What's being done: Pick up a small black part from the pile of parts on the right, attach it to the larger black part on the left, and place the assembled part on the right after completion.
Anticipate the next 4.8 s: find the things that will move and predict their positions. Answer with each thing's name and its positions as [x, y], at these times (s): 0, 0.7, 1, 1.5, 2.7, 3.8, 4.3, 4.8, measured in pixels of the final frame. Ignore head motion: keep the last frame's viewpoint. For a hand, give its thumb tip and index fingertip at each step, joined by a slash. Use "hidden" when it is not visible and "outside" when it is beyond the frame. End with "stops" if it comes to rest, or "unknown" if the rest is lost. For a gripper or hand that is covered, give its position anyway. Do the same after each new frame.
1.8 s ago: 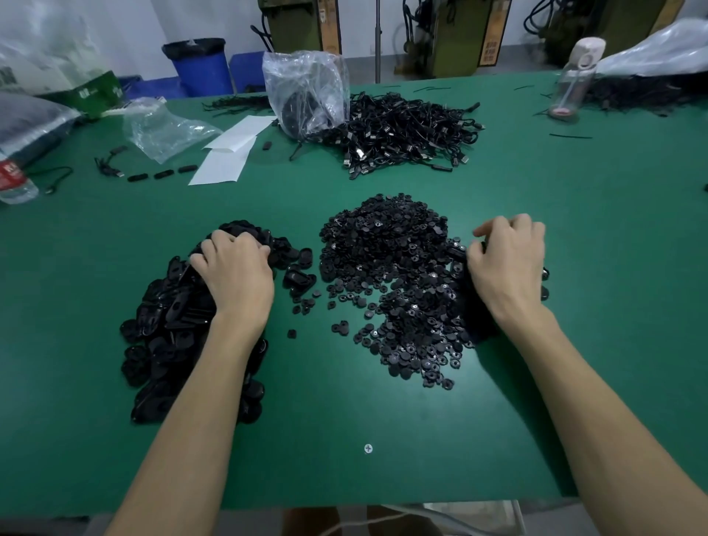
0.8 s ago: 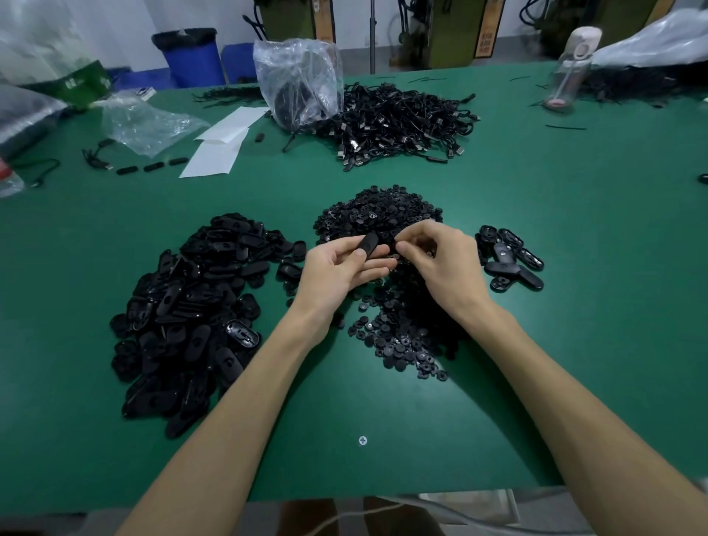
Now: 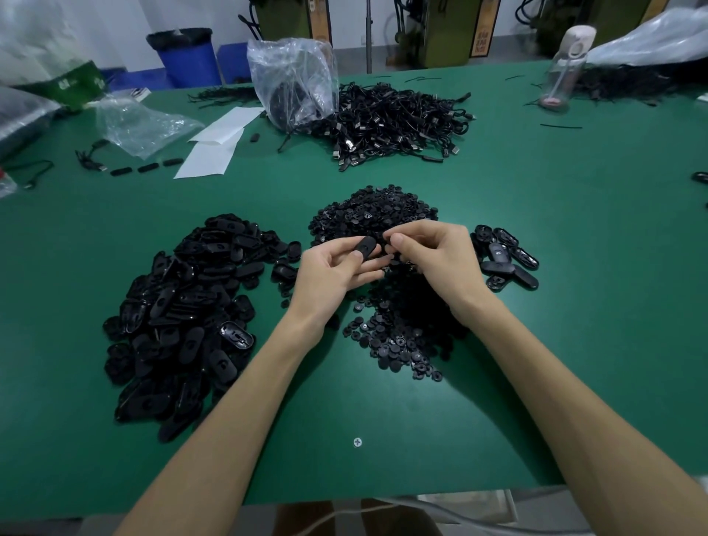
left hand: [359, 255]/[372, 241] [353, 253]/[366, 237] [355, 251]/[360, 242] [365, 246]/[362, 243] [375, 254]/[372, 246] [369, 249]/[363, 243] [373, 255]/[370, 249] [374, 252]/[372, 245]
right hand: [397, 238]/[389, 236] [390, 243]/[376, 240] [388, 241]/[389, 238] [389, 241]/[386, 237] [385, 240]/[385, 241] [390, 228]/[385, 215] [384, 240]/[377, 236] [390, 236]/[382, 232]

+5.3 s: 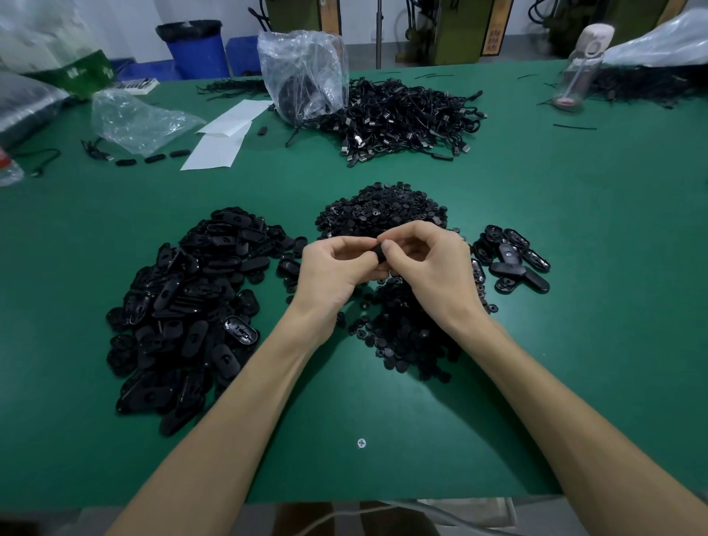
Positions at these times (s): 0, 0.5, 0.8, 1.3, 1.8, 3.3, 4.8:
black oval plastic shell: hidden hidden hidden hidden hidden [358, 241] [374, 246]
left hand: [373, 259]/[377, 248] [383, 255]/[382, 242] [378, 251]/[378, 243] [258, 260]/[257, 242] [269, 243]/[259, 243] [364, 248]/[371, 245] [385, 263]/[385, 229]
right hand: [388, 244]/[381, 240] [396, 237]/[389, 234] [385, 242]/[389, 239] [501, 229]/[490, 224] [468, 234]/[466, 231] [399, 240]/[395, 237] [389, 240]/[390, 236]

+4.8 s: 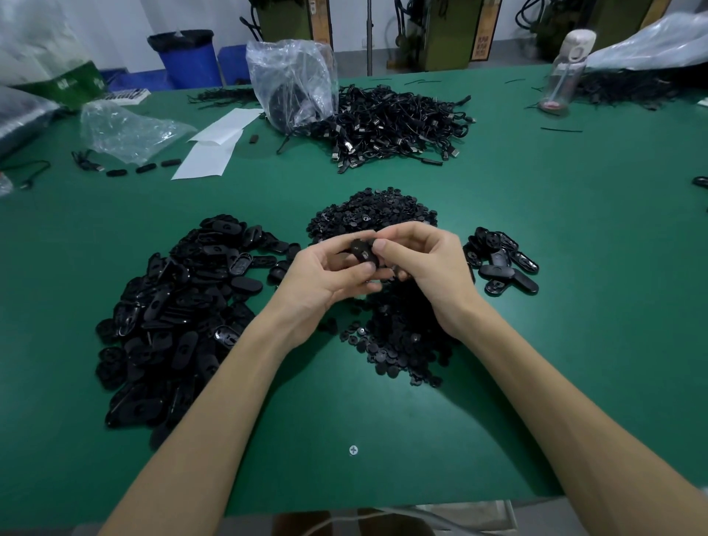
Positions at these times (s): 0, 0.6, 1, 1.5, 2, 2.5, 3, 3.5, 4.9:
black oval plastic shell: [364, 252] [365, 251] [367, 252] [368, 247] [366, 249] [371, 239] [377, 248] [368, 256] [377, 248]
left hand: [375, 269]/[374, 234] [354, 249]/[359, 245] [366, 255]/[368, 249] [367, 256]/[370, 247] [370, 258]/[377, 250] [363, 248]/[368, 248] [372, 257]/[375, 260] [366, 265]/[373, 261] [366, 253]/[370, 248]
right hand: [379, 246]/[379, 242] [376, 251]/[379, 249] [378, 253]/[379, 252] [379, 249]/[380, 248] [381, 250]/[377, 248] [396, 231]/[385, 218] [389, 238]/[379, 240] [379, 247]/[374, 246] [389, 233]/[393, 236]

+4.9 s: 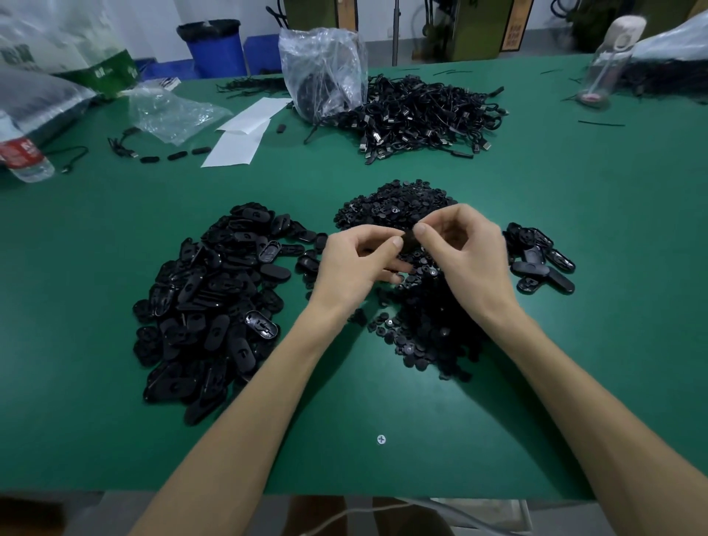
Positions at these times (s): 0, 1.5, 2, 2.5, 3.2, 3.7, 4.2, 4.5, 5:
black oval plastic shell: hidden hidden [372, 236] [386, 247] [372, 244] [384, 247] [390, 251] [393, 251] [390, 245]
left hand: [397, 244]/[401, 239] [322, 234]/[335, 225] [368, 252]/[368, 226] [388, 262]/[382, 235] [373, 240]/[370, 231] [368, 242]/[373, 240] [379, 244]/[384, 243] [384, 247]/[389, 242] [390, 252]/[384, 247]
right hand: [421, 225]/[425, 228] [348, 293]/[348, 288] [408, 233]/[403, 237] [415, 241]/[410, 234] [405, 242]/[404, 236] [401, 248]/[403, 244] [400, 250]/[401, 248] [401, 252]/[400, 250] [402, 245]/[397, 239]

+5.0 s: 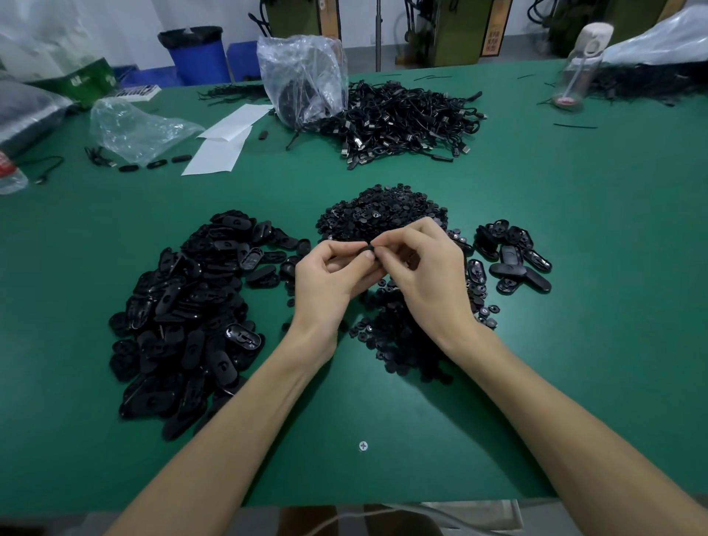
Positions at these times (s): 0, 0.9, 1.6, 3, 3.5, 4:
left hand: [370, 257]/[364, 252] [371, 255]/[368, 248] [373, 264]/[376, 254] [373, 265]/[382, 257] [373, 258]/[378, 249] [375, 258]/[378, 246]

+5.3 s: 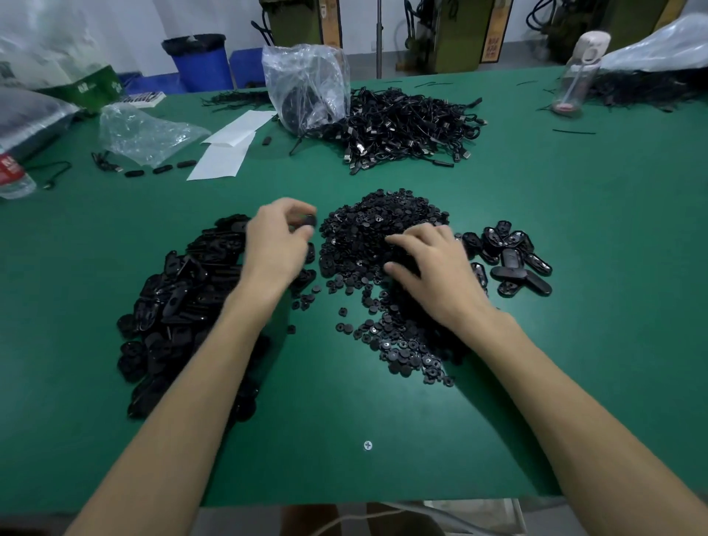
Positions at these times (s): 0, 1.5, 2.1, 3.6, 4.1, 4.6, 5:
black oval plastic shell: [305, 222] [369, 255] [373, 248] [382, 258] [364, 246] [361, 243] [380, 253]
left hand: [307, 229]/[312, 208] [373, 261]/[363, 250] [360, 245]/[355, 252] [380, 258]/[369, 257] [363, 252]/[353, 246] [354, 252]/[356, 240] [372, 260]/[375, 247]
right hand: [386, 263]/[390, 234] [390, 252]/[392, 236] [389, 247]/[399, 232] [395, 251]/[402, 250] [381, 259]/[372, 250] [380, 265]/[363, 224] [391, 250]/[387, 241]

